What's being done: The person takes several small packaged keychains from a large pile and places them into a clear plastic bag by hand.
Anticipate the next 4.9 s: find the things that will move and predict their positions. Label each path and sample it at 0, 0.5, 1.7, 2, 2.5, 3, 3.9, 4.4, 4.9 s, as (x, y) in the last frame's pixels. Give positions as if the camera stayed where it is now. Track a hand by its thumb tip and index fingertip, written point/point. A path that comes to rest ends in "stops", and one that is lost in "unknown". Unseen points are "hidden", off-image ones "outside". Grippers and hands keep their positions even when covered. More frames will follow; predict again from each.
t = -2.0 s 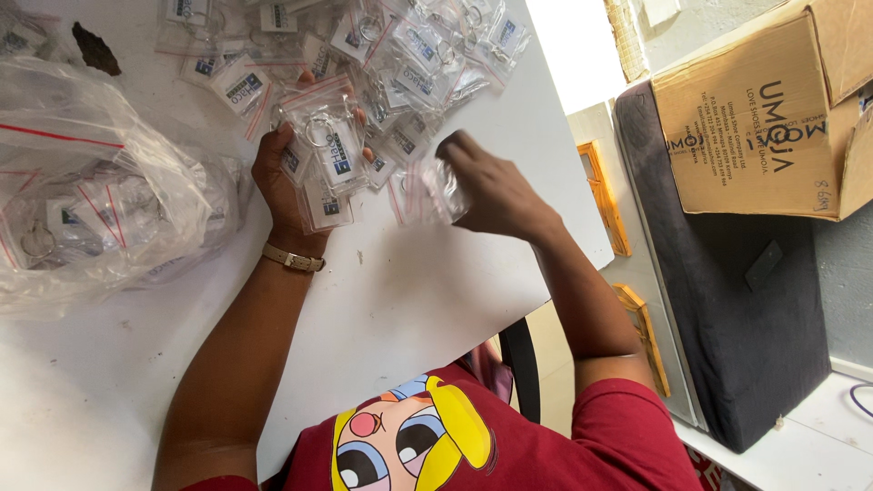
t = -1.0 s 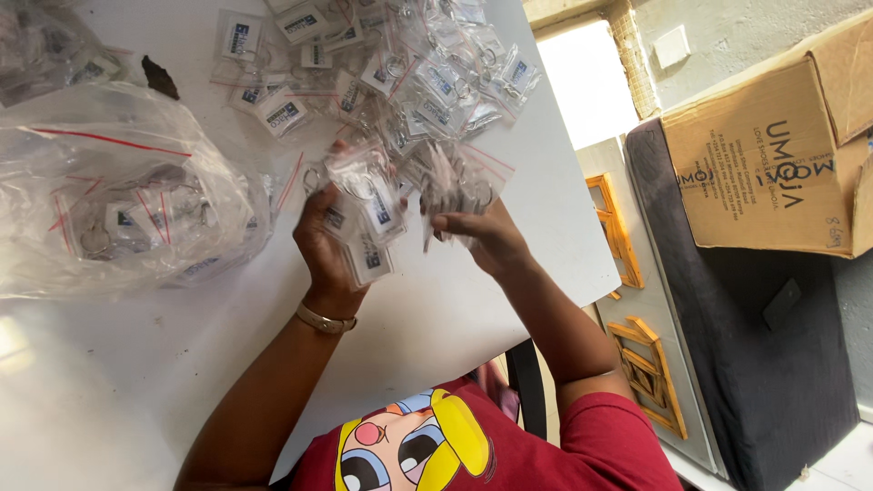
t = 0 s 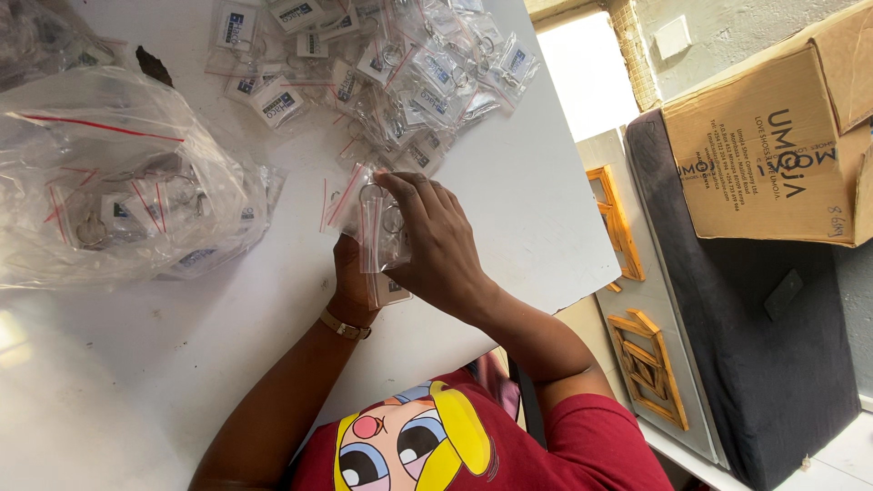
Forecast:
thick stack of packaged keychains: (371, 229) (387, 229) (391, 267) (394, 304) (380, 312) (333, 324) (240, 377) (170, 426) outside
packaged keychain: (341, 207) (348, 222) (305, 225) (305, 225) (305, 225) (305, 225) (305, 285) (221, 263) (75, 226)
left hand: (364, 196)/(396, 194) (408, 243)/(413, 192) (366, 276)/(391, 230) (367, 307)/(425, 261) (353, 321)/(391, 266) (294, 320)/(367, 267) (200, 402)/(225, 339) (125, 467)/(150, 356) outside
right hand: (376, 252)/(377, 175) (392, 243)/(403, 185) (419, 80)/(432, 38) (458, 53)/(459, 32) (415, 144)/(428, 88) (453, 69)/(453, 64) (288, 297)/(289, 288) unknown

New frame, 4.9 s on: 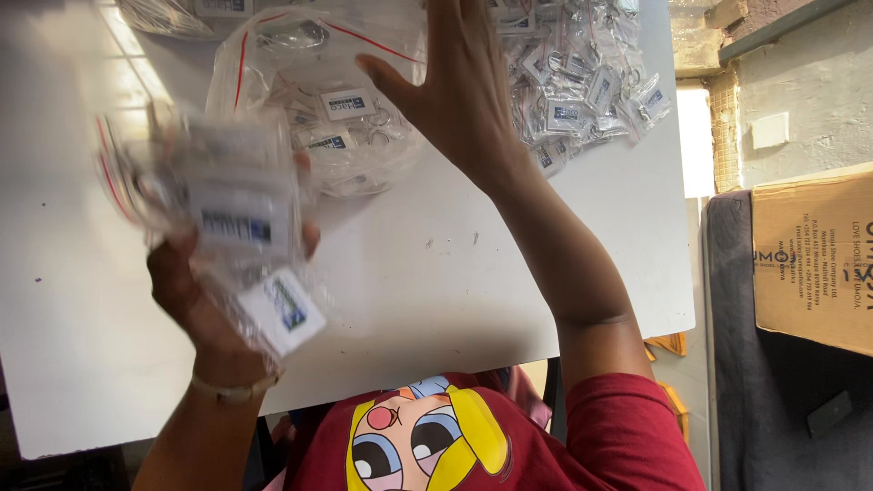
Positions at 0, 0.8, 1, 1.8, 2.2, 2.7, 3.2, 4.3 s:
large clear plastic zip bag: (321, 98) (319, 101) (323, 100) (329, 84) (306, 123) (247, 61) (270, 66) (270, 66)
thick stack of packaged keychains: (229, 211) (321, 84) (339, 86) hidden hidden hidden hidden hidden
pile of packaged keychains: (580, 79) (580, 79) (580, 79) (580, 79) (580, 79) (580, 79) (580, 79) (558, 130)
left hand: (192, 244)/(218, 161) (270, 56)/(283, 41) (268, 42)/(312, 15) (247, 62)/(268, 71) (179, 94)/(186, 156) (133, 68)/(81, 43) (480, 183)/(481, 144) (509, 145)/(504, 96)

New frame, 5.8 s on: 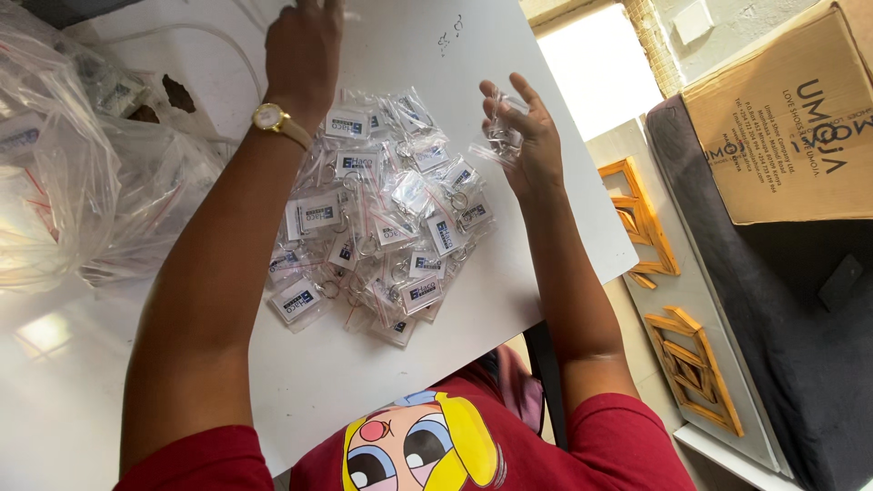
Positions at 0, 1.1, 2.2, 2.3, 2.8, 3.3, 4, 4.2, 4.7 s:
handful of packaged keychains: (502, 132) (364, 231) (391, 239) (413, 225) (397, 225) (417, 215) (392, 222) (400, 218) (369, 248)
packaged keychain: hidden (235, 243) (235, 243) (235, 243) (235, 243) (235, 243) (235, 243) (247, 238) (297, 260)
left hand: (309, 20)/outside (367, 237)/(349, 221) (328, 245)/(305, 213) (309, 235)/(300, 199) (303, 211)/(299, 205) (332, 255)/(300, 206) (367, 288)/(359, 267) (302, 265)/(266, 232) (335, 268)/(292, 230)
right hand: (495, 108)/(510, 76) (368, 214)/(350, 205) (383, 210)/(375, 201) (407, 191)/(391, 176) (364, 219)/(362, 188) (417, 194)/(406, 162) (378, 208)/(363, 200) (395, 193)/(368, 176) (333, 254)/(329, 217)

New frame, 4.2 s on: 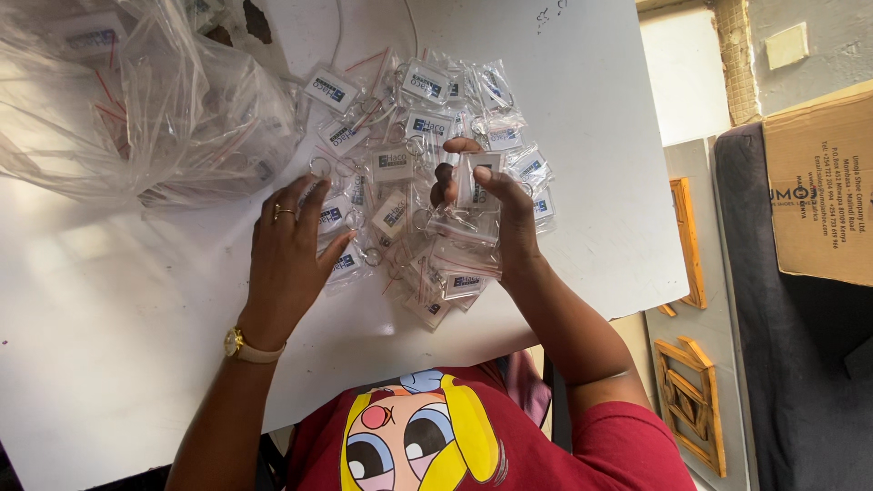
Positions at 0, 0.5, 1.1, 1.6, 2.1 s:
handful of packaged keychains: (473, 202) (432, 226) (441, 243) (433, 253) (449, 245)
packaged keychain: (311, 191) (367, 228) hidden hidden hidden
packaged keychain: (331, 218) (324, 217) (317, 216) (423, 247) hidden
packaged keychain: (345, 262) (345, 262) (345, 262) (345, 262) (331, 249)
left hand: (354, 228)/(325, 187) (393, 240)/(358, 192) (336, 227)/(294, 216) (407, 289)/(369, 235) (336, 259)/(307, 240)
right hand: (477, 175)/(445, 149) (396, 227)/(393, 185) (441, 204)/(424, 186) (424, 223)/(409, 203) (440, 201)/(413, 196)

